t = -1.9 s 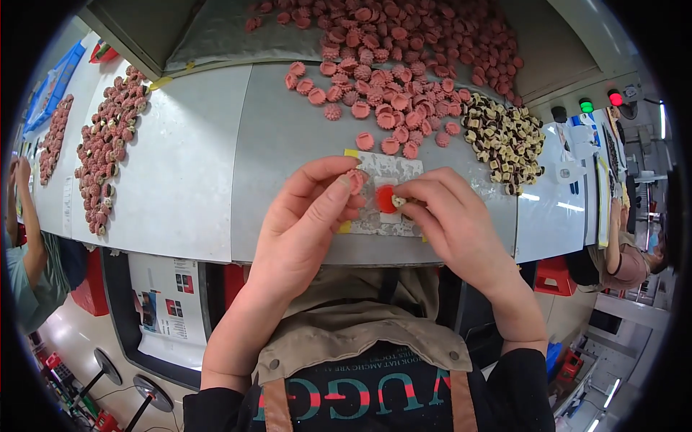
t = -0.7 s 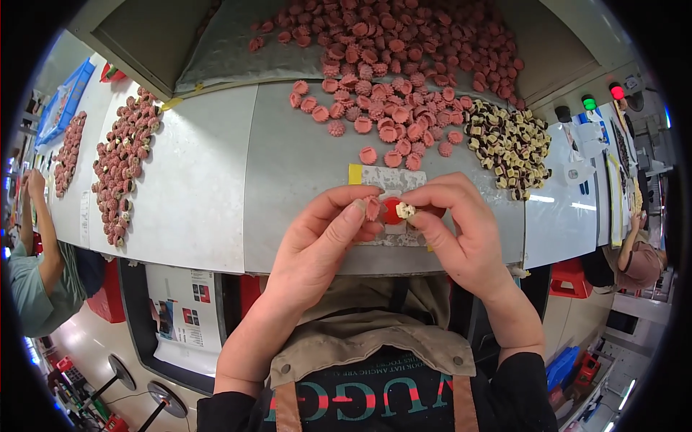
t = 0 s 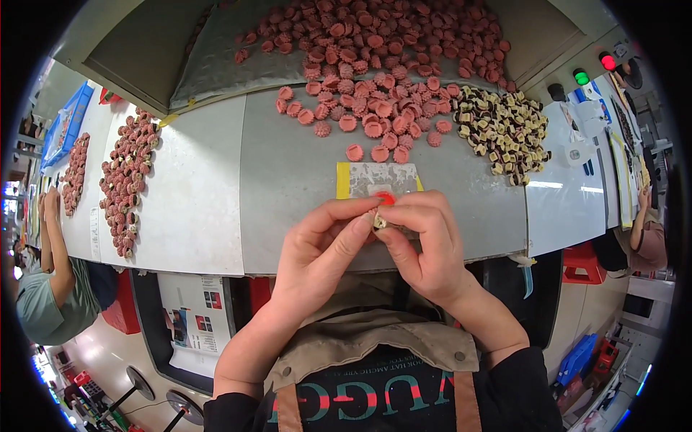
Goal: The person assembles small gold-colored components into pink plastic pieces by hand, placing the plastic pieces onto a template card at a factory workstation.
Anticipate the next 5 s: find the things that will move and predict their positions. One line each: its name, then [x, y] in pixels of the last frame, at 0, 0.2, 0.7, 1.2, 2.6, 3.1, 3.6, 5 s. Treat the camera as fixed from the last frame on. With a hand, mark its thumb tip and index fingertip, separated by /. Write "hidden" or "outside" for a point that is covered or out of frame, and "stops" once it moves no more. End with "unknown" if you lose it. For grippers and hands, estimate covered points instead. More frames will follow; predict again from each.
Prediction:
pink plastic cap: [371, 219] [383, 245] [380, 248] hidden [366, 195] [356, 195] [359, 195] [375, 198]
small cream and brown component: [379, 220] [396, 249] [390, 245] hidden hidden hidden hidden hidden
small cream and brown component: hidden hidden hidden hidden [468, 189] [457, 194] [446, 195] [400, 201]
left hand: [365, 224]/[371, 199] [383, 246]/[370, 197] [391, 255]/[380, 211] [166, 142]/[156, 133] [354, 209]/[362, 187] [331, 205]/[347, 176] [319, 197]/[342, 173] [333, 208]/[348, 185]
right hand: [376, 236]/[385, 211] [372, 262]/[383, 229] [377, 252]/[388, 233] [492, 207]/[494, 204] [475, 200]/[472, 182] [451, 205]/[460, 186] [452, 205]/[452, 185] [397, 217]/[391, 200]

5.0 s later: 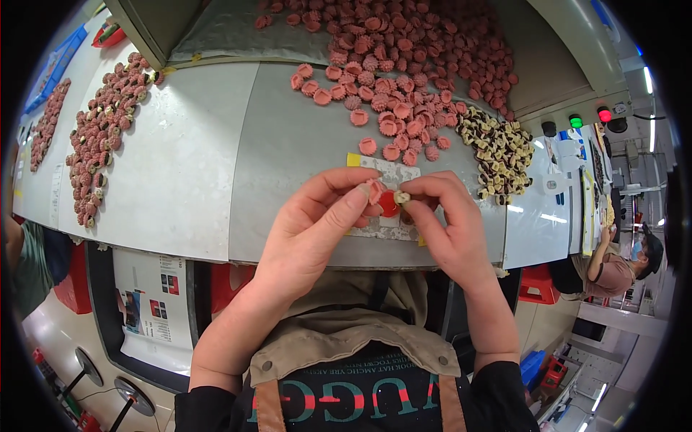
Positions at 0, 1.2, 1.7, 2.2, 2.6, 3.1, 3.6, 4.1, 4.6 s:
pink plastic cap: [373, 192] [367, 254] [354, 250] [262, 170] [183, 97] stops
pink plastic cap: hidden hidden hidden hidden hidden hidden hidden [375, 210] [362, 188]
small cream and brown component: [401, 198] [375, 261] [358, 256] [266, 176] [186, 102] stops
small cream and brown component: hidden hidden hidden hidden [469, 121] [486, 179] [458, 184] [447, 190] [397, 212]
left hand: [360, 191]/[370, 172] [407, 261]/[396, 191] [404, 255]/[407, 204] [371, 124]/[383, 90] [445, 121]/[459, 110] [461, 118]/[473, 109] [439, 104]/[446, 91] [352, 204]/[371, 181] [344, 189]/[360, 163]
right hand: [407, 211]/[405, 194] [383, 255]/[398, 228] [390, 246]/[414, 231] [493, 172]/[502, 152] [472, 131]/[479, 114] [489, 187]/[497, 175] [454, 196]/[461, 182] [453, 198]/[453, 186] [411, 218]/[411, 204]

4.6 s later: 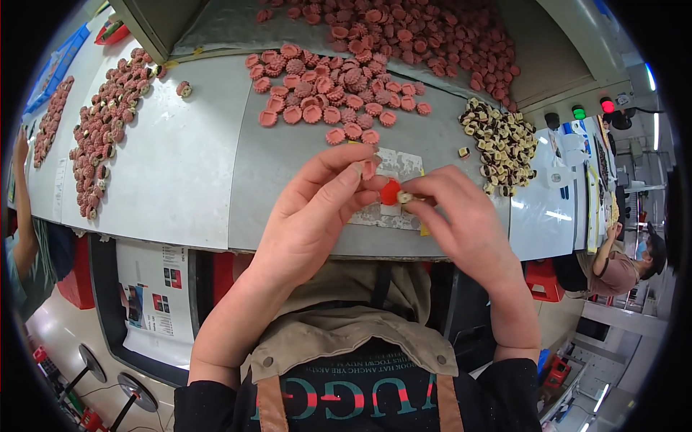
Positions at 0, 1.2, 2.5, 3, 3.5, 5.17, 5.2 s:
pink plastic cap: [368, 170] [378, 188] [387, 230] [382, 216] [275, 173] [183, 85] [183, 85]
small cream and brown component: [404, 198] [394, 188] [414, 228] [407, 218] [313, 175] hidden hidden
left hand: [349, 170]/[366, 145] [374, 197]/[383, 172] [411, 236]/[409, 187] [408, 231]/[405, 198] [302, 176]/[303, 157] [346, 180]/[358, 147] [348, 181]/[359, 146]
right hand: [419, 204]/[418, 189] [396, 205]/[401, 179] [393, 231]/[419, 213] [403, 227]/[425, 203] [453, 194]/[464, 171] [446, 178]/[445, 165] [445, 179]/[443, 166]

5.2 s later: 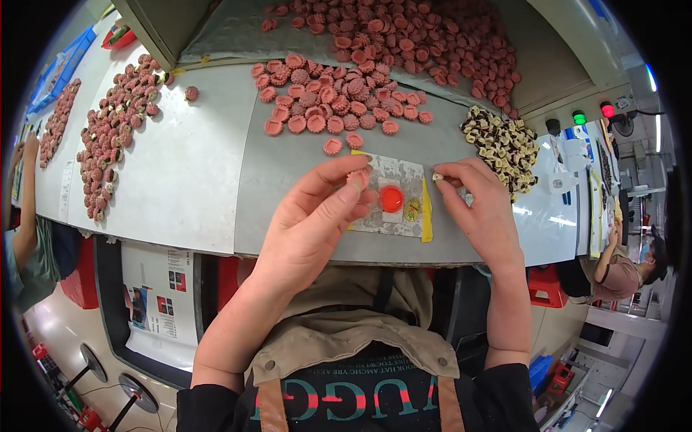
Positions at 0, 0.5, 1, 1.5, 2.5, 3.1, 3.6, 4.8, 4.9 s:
pink plastic cap: [358, 180] [360, 178] [367, 184] [372, 195] [394, 242] [199, 111] [180, 107] stops
small cream and brown component: [437, 177] [390, 197] [391, 200] [388, 195] [420, 239] [234, 104] hidden hidden hidden
small cream and brown component: hidden hidden hidden hidden hidden [506, 193] [470, 197] [391, 200] [393, 202]
left hand: [351, 188]/[361, 155] [348, 189]/[356, 158] [348, 186]/[362, 161] [369, 190]/[383, 173] [414, 246]/[421, 197] [241, 109]/[239, 83] [435, 115]/[444, 106] [361, 203]/[362, 178] [355, 198]/[359, 176]
right hand: [446, 187]/[443, 173] [402, 208]/[395, 189] [404, 209]/[395, 193] [400, 204]/[401, 184] [400, 238]/[421, 226] [501, 200]/[509, 189] [482, 203]/[478, 194] [402, 206]/[400, 192] [402, 208]/[400, 194]

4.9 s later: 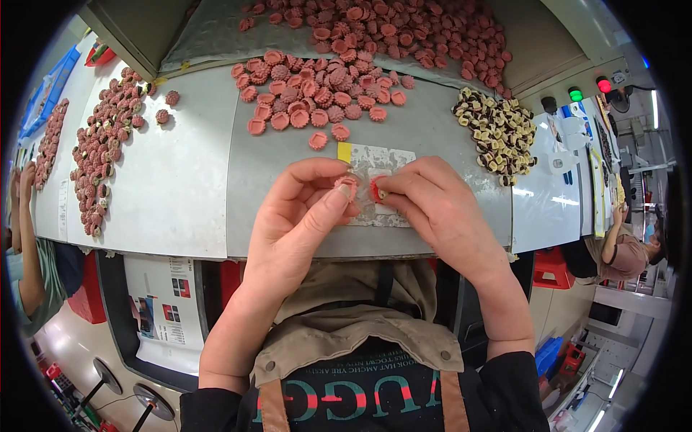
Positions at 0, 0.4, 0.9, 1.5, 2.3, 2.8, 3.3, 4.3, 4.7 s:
pink plastic cap: [347, 187] [363, 191] [377, 190] [409, 231] [289, 146] [212, 89] stops
small cream and brown component: [382, 193] [386, 186] [381, 195] [408, 235] [286, 153] hidden hidden hidden hidden
pink plastic cap: hidden hidden hidden hidden hidden hidden [353, 141] [357, 187] [336, 178]
left hand: [337, 193]/[342, 169] [347, 190]/[358, 171] [360, 198]/[368, 177] [407, 247]/[385, 178] [282, 163]/[279, 142] [430, 100]/[435, 84] [362, 148]/[365, 130] [347, 195]/[354, 172] [335, 180]/[335, 155]
right hand: [392, 199]/[389, 184] [398, 195]/[391, 180] [385, 208]/[388, 188] [380, 243]/[396, 216] [465, 190]/[474, 169] [481, 130]/[487, 123] [480, 192]/[482, 180] [403, 202]/[399, 189] [382, 190]/[381, 184]

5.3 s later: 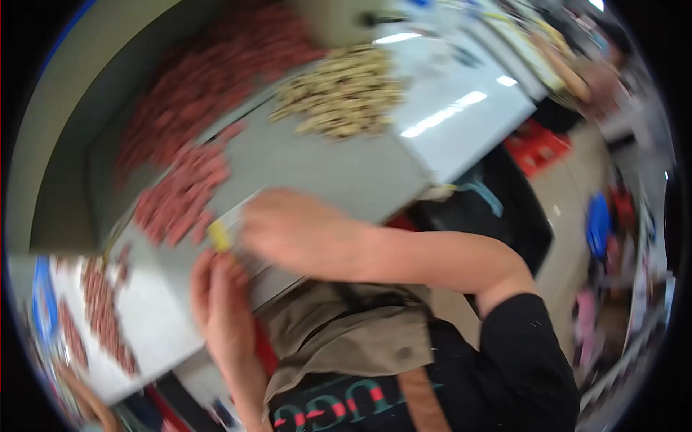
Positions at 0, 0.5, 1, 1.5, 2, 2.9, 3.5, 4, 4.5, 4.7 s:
pink plastic cap: [222, 262] [236, 259] [247, 258] [267, 269] [254, 289] hidden hidden hidden hidden hidden
small cream and brown component: hidden [253, 243] [252, 256] [275, 269] [260, 289] hidden hidden hidden hidden hidden
pink plastic cap: [125, 249] [125, 249] [125, 249] [125, 249] [125, 249] [125, 249] [125, 249] [149, 286] [185, 281] [206, 258]
left hand: [219, 269]/[212, 246] [224, 269]/[231, 245] [249, 272]/[241, 251] [267, 276]/[236, 241] [269, 289]/[234, 259] [138, 294]/[126, 293] [120, 283]/[110, 271] [152, 274]/[150, 268] [180, 286]/[184, 259] [192, 269]/[209, 240]
right hand: [264, 246]/[264, 240] [264, 247]/[246, 235] [262, 261]/[247, 247] [269, 284]/[249, 262] [265, 288]/[250, 277] [316, 168]/[307, 151] [317, 161]/[309, 145] [334, 141]/[324, 126] [332, 160]/[336, 146] [363, 157]/[355, 141]

